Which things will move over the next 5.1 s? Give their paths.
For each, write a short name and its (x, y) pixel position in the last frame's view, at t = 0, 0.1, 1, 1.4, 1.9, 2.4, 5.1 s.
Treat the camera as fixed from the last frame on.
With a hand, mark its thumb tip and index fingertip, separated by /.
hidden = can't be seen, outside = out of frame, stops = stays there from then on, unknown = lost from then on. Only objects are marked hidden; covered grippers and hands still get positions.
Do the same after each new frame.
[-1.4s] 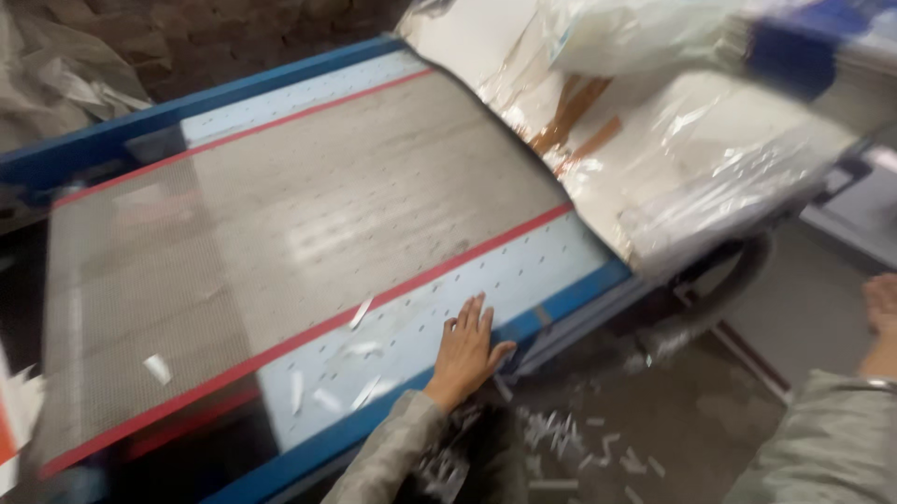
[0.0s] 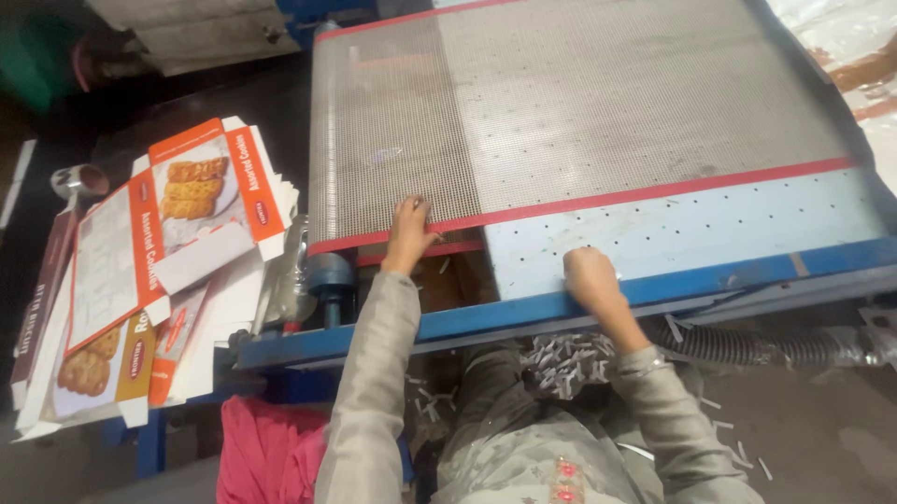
small white paper strip: (418, 203) (434, 227) hidden hidden hidden hidden hidden
left hand: (439, 239)/(429, 205) (438, 235)/(432, 218) (591, 287)/(560, 245) (626, 302)/(610, 282) (535, 289)/(515, 253) (564, 243)/(532, 195) (575, 164)/(510, 138)
right hand: (576, 273)/(576, 271) (596, 273)/(595, 269) (662, 253)/(692, 256) (620, 272)/(616, 278) outside (740, 188)/(779, 177) (641, 144)/(687, 139)

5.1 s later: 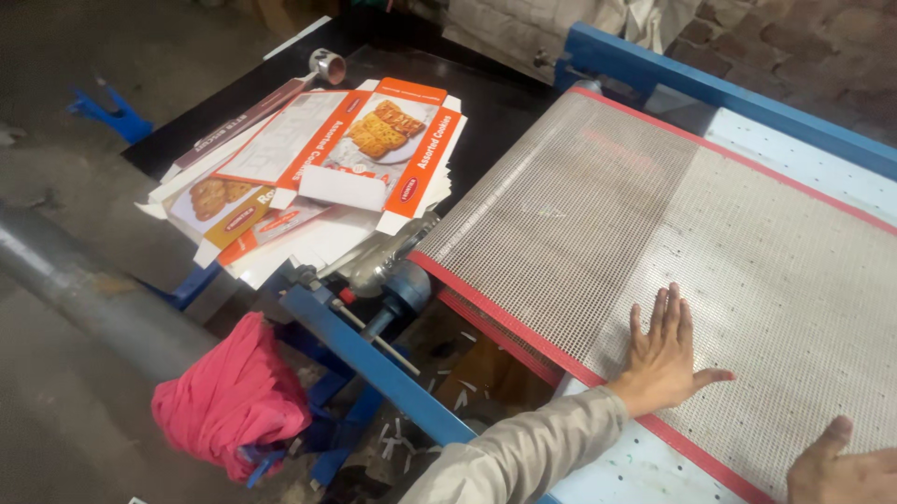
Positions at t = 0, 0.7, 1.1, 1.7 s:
left hand: (731, 378)/(679, 298) (712, 387)/(709, 343) (720, 410)/(725, 367) (667, 470)/(673, 421)
right hand: (835, 421)/outside (718, 373)/(754, 356) (724, 390)/(770, 381) (674, 448)/(736, 449)

